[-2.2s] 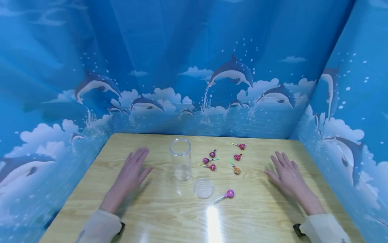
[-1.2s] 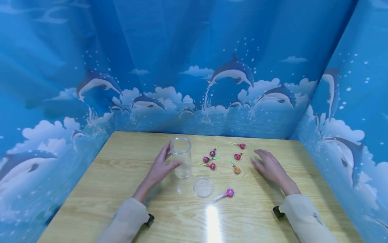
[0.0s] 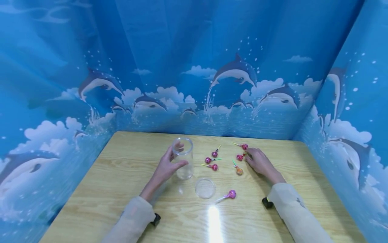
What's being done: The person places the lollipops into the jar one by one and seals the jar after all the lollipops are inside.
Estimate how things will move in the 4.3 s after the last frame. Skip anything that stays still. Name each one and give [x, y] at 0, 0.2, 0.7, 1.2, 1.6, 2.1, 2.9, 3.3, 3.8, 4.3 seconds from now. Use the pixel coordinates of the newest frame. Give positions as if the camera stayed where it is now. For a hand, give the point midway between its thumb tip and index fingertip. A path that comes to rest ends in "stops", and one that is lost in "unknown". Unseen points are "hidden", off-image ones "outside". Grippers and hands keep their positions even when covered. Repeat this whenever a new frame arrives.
red lollipop with yellow stick: [240, 157] [240, 158] [240, 159] [241, 158] [248, 157] [247, 155] [221, 147] [207, 143] [190, 141] [181, 145]
right hand: [245, 154] [246, 156] [250, 159] [252, 159] [260, 158] [259, 156] [235, 148] [221, 143] [203, 140] [192, 141]

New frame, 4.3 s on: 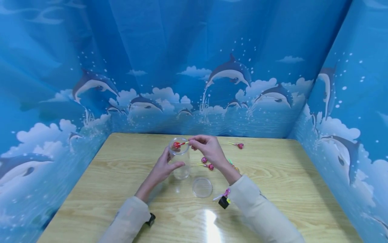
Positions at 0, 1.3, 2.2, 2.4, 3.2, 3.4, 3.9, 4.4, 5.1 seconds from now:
red lollipop with yellow stick: [178, 145] [183, 170] stops
orange lollipop with green stick: [237, 169] [237, 169] [237, 169] [237, 169] [236, 170] [237, 170] [237, 171] [241, 172] [238, 156]
right hand: [188, 141] [218, 139] [236, 156] [234, 159] [238, 164] [241, 167] [245, 171] [250, 169] [248, 158]

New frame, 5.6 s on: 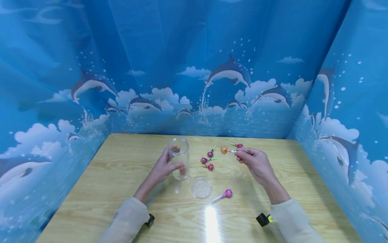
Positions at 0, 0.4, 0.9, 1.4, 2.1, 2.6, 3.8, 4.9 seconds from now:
orange lollipop with green stick: [224, 150] [214, 147] [198, 142] [186, 141] [182, 148] hidden hidden hidden
right hand: [236, 151] [225, 147] [210, 142] [197, 140] [187, 140] [185, 140] [216, 141] [242, 140]

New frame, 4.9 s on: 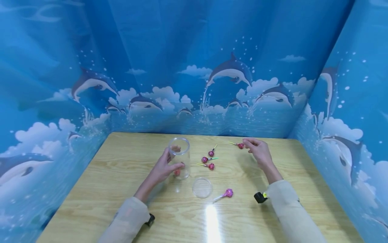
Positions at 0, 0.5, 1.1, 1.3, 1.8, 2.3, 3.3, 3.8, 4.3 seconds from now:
pink-red lollipop with yellow stick: [241, 146] [241, 146] [241, 146] [241, 145] [240, 147] [240, 147] [244, 146] [250, 146] [244, 144]
right hand: [243, 139] [246, 142] [243, 143] [242, 143] [244, 147] [245, 148] [253, 151] [261, 150] [257, 146]

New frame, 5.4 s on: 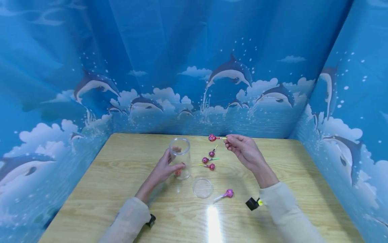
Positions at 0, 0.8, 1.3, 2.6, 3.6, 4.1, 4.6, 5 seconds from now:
pink-red lollipop with yellow stick: [212, 138] [187, 138] [179, 141] [186, 174] stops
right hand: [226, 137] [201, 136] [192, 138] [187, 135] [215, 136] [220, 145] [220, 154] [218, 156]

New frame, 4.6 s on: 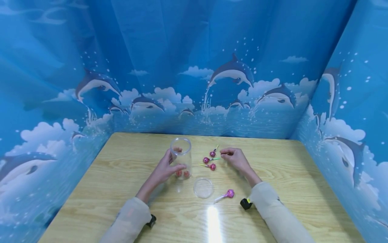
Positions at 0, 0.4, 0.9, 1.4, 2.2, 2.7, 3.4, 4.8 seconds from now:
dark pink lollipop with green stick: [206, 160] [206, 160] [206, 160] [206, 160] [214, 155] [219, 145] [214, 140] [184, 139]
right hand: [221, 154] [219, 156] [217, 159] [217, 160] [226, 154] [233, 144] [229, 138] [198, 137]

